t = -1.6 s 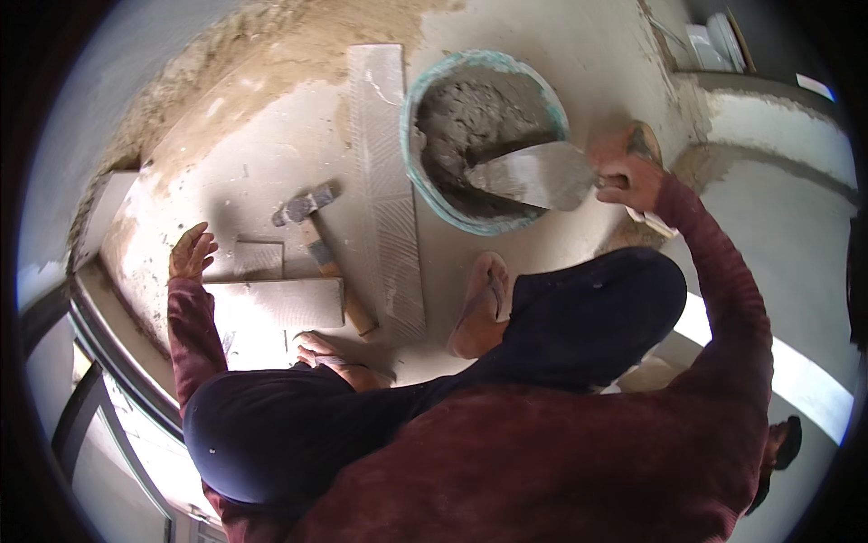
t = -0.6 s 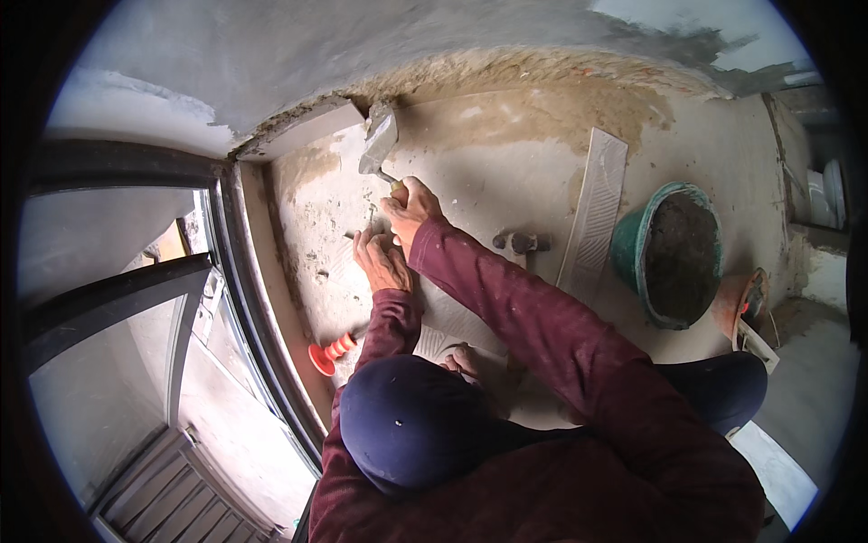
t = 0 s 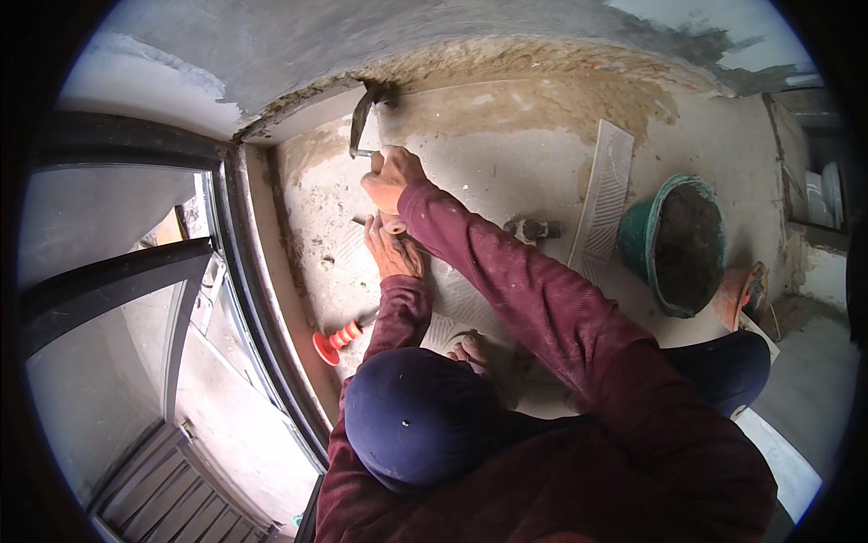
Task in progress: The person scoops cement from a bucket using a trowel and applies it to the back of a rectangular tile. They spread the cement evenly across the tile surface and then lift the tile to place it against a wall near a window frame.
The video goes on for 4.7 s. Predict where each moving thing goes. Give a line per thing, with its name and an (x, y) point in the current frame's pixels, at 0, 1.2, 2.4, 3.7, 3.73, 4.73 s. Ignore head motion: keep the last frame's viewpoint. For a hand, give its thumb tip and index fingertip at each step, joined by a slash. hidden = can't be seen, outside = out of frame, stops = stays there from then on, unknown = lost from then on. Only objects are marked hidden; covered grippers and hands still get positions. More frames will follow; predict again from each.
metal trowel with wooden handle: (359, 136) (413, 132) (422, 123) (451, 135) (470, 132) (689, 276)
right hand: (367, 176)/(378, 168) (445, 178)/(449, 177) (448, 176)/(452, 171) (510, 161)/(491, 137) (541, 162)/(519, 135) (717, 295)/(723, 290)

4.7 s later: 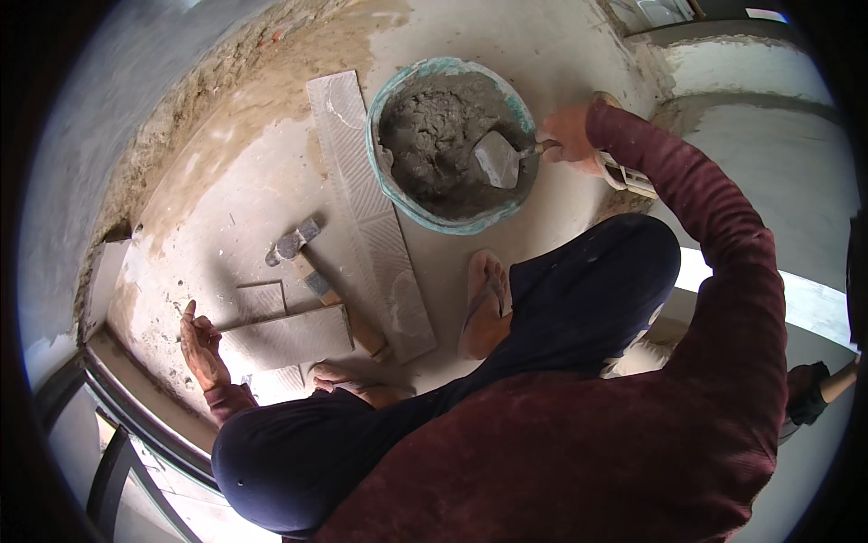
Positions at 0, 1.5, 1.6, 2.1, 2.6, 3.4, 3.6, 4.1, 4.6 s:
metal trowel with wooden handle: (502, 159) (141, 256) (136, 265) (133, 274) (141, 258) (142, 252) (142, 243) (156, 203) (150, 240)
left hand: (182, 321)/(191, 302) (220, 333)/(203, 332) (219, 332)/(206, 327) (228, 332)/(210, 330) (229, 329)/(212, 325) stops
right hand: (549, 158)/(557, 147) (161, 294)/(172, 284) (158, 299)/(170, 288) (171, 290)/(173, 276) (181, 255)/(185, 236) (170, 254)/(181, 251) (173, 241)/(180, 240) (198, 217)/(195, 219) (192, 248)/(197, 247)

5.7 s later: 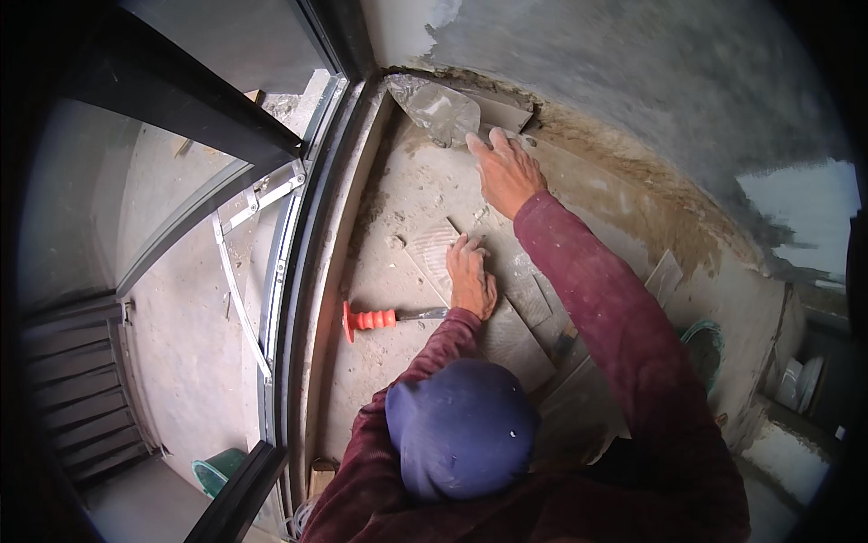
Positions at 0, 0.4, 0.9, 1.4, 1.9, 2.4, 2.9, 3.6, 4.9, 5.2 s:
metal trowel with wooden handle: (450, 118) (443, 109) (454, 116) (450, 133) (455, 131) (546, 166) (558, 164) (529, 175) (672, 255) (734, 336)
left hand: (481, 278)/(487, 253) (485, 278)/(490, 255) (483, 280)/(490, 255) (485, 281)/(492, 256) (482, 281)/(488, 257) (478, 279)/(486, 256) (478, 278)/(484, 254) (474, 278)/(482, 255) (430, 156)/(420, 150) (411, 113)/(412, 114)
right hand: (493, 167)/(477, 143) (474, 150)/(467, 136) (493, 140)/(488, 133) (486, 153)/(487, 146) (500, 161)/(496, 144) (591, 209)/(587, 179) (599, 201)/(598, 175) (569, 205)/(562, 214) (719, 280)/(702, 272) (759, 385)/(745, 375)

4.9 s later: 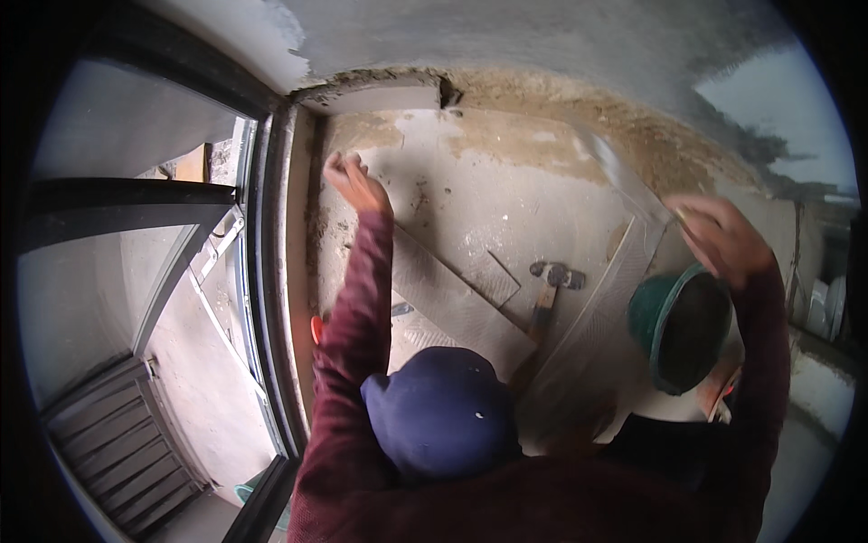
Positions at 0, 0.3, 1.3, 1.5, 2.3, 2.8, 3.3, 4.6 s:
metal trowel with wooden handle: (637, 197) (735, 278) (687, 345) (686, 346) (682, 358) stops
long rectangular tile strip: (608, 296) (608, 296) (608, 296) (608, 296) (608, 296) (608, 296) (604, 315) (740, 285)
left hand: (357, 161)/(349, 156) (335, 123)/(339, 122) (410, 130)/(419, 132) (483, 209)/(483, 208) (441, 336)/(469, 280) (436, 338)/(475, 293) (437, 347)/(474, 293) (617, 337)/(647, 274)
right hand: (693, 219)/(672, 211) (770, 339)/(753, 325) (715, 396)/(720, 362) (715, 395)/(721, 367) (673, 403)/(674, 389) (550, 332)/(597, 309) (560, 330)/(609, 310) (707, 304)/(701, 260)

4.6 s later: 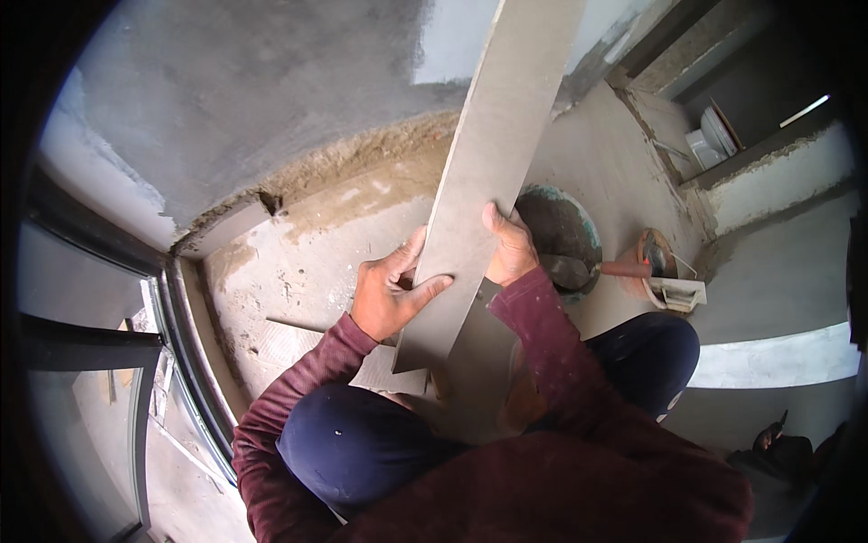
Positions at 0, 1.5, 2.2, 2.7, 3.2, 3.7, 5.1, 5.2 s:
metal trowel with wooden handle: (575, 271) (575, 271) (575, 271) (575, 271) (575, 271) (575, 271) (559, 258) (560, 258)
long rectangular tile strip: (486, 170) (378, 159) (384, 164) (367, 167) (378, 166) (382, 167) (347, 175) (347, 176)
left hand: (442, 282)/(425, 224) (377, 155)/(382, 161) (363, 169)/(371, 173) (335, 175)/(341, 180) (356, 173)/(360, 178) (371, 160)/(370, 148) (232, 237)/(274, 134) (232, 234)/(275, 134)
right hand: (487, 206)/(472, 186) (413, 161)/(407, 150) (401, 167)/(394, 159) (377, 169)/(368, 166) (394, 170)/(388, 165) (432, 160)/(402, 146) (590, 259)/(590, 254) (591, 262)/(592, 256)

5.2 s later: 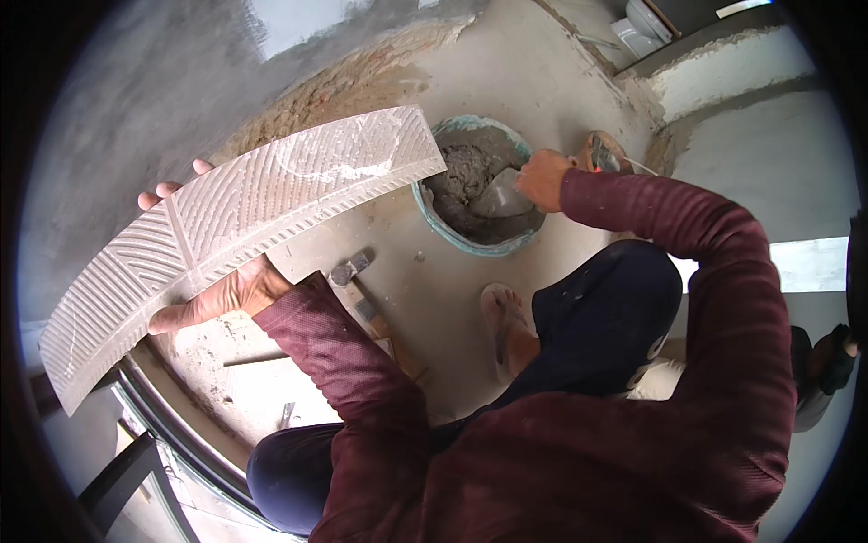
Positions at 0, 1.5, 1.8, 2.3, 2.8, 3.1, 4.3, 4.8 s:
metal trowel with wooden handle: (506, 195) (575, 145) (516, 82) (449, 87) (464, 140) (466, 148) (521, 201) (479, 109)
long rectangular tile strip: (225, 223) (229, 221) (231, 203) (162, 271) (177, 251) (181, 245) (186, 242) (196, 258)
left hand: (149, 350)/(133, 222) (163, 330)/(148, 217) (169, 325)/(144, 208) (157, 403)/(95, 292) (151, 422)/(87, 290) (157, 425)/(83, 288) (166, 381)/(96, 277) (172, 368)/(117, 266)
right hand: (541, 192)/(541, 186) (648, 186)/(645, 154) (580, 155)/(586, 120) (510, 188)/(514, 146) (454, 220)/(473, 178) (457, 224)/(479, 195) (590, 275)/(570, 308) (561, 169)/(576, 144)

